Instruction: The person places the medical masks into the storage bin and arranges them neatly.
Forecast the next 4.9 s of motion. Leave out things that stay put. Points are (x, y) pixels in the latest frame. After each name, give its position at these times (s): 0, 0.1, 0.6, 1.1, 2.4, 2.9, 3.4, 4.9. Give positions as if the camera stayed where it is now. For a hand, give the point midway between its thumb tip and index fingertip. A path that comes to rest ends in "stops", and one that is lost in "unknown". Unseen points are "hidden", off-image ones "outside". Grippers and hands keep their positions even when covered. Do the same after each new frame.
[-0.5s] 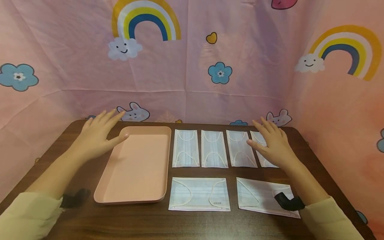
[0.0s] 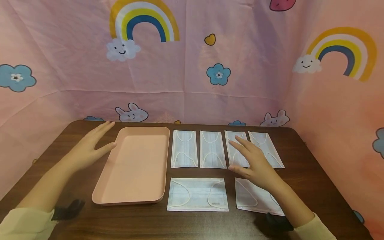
light blue medical mask: (198, 195) (198, 195) (198, 195) (198, 195) (198, 195) (200, 196) (199, 199) (199, 166)
left hand: (109, 133) (108, 134) (103, 139) (106, 147) (110, 152) stops
right hand: (223, 153) (219, 157) (205, 175) (200, 185) (196, 189) (197, 191) (198, 192) (200, 166)

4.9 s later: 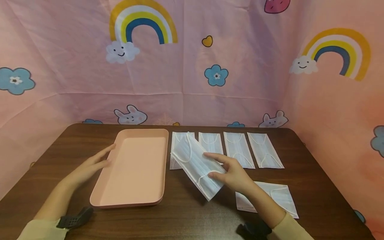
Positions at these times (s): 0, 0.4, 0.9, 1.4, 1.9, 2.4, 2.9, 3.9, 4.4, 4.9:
light blue medical mask: (199, 165) (194, 154) (181, 148) (167, 148) (157, 147) (149, 147) (142, 149) (135, 162) (131, 167) (127, 169)
right hand: (200, 165) (196, 155) (182, 149) (167, 147) (156, 146) (146, 145) (139, 147) (132, 158) (131, 165) (130, 168)

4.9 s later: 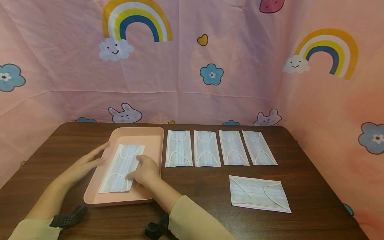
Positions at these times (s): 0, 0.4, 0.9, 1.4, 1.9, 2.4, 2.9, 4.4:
right hand: (126, 167) (126, 167) (126, 165) (120, 164) (120, 161) (143, 168) (173, 174) (241, 182)

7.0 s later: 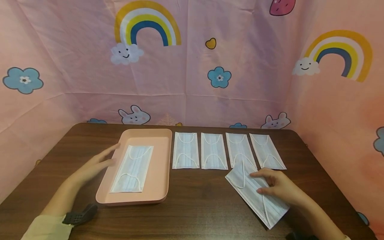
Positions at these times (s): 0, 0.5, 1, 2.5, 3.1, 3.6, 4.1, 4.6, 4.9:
light blue medical mask: (257, 193) (246, 185) (226, 182) (155, 160) (136, 157) (132, 163) (135, 167) stops
right hand: (247, 184) (239, 176) (221, 172) (154, 149) (135, 147) (131, 152) (131, 155) (131, 159) (133, 161)

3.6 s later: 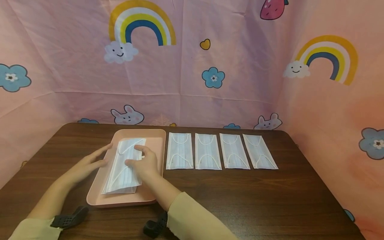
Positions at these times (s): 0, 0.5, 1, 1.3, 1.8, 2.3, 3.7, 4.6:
right hand: (123, 154) (124, 157) (124, 161) (125, 162) (124, 165) (123, 166) (144, 159) (197, 155)

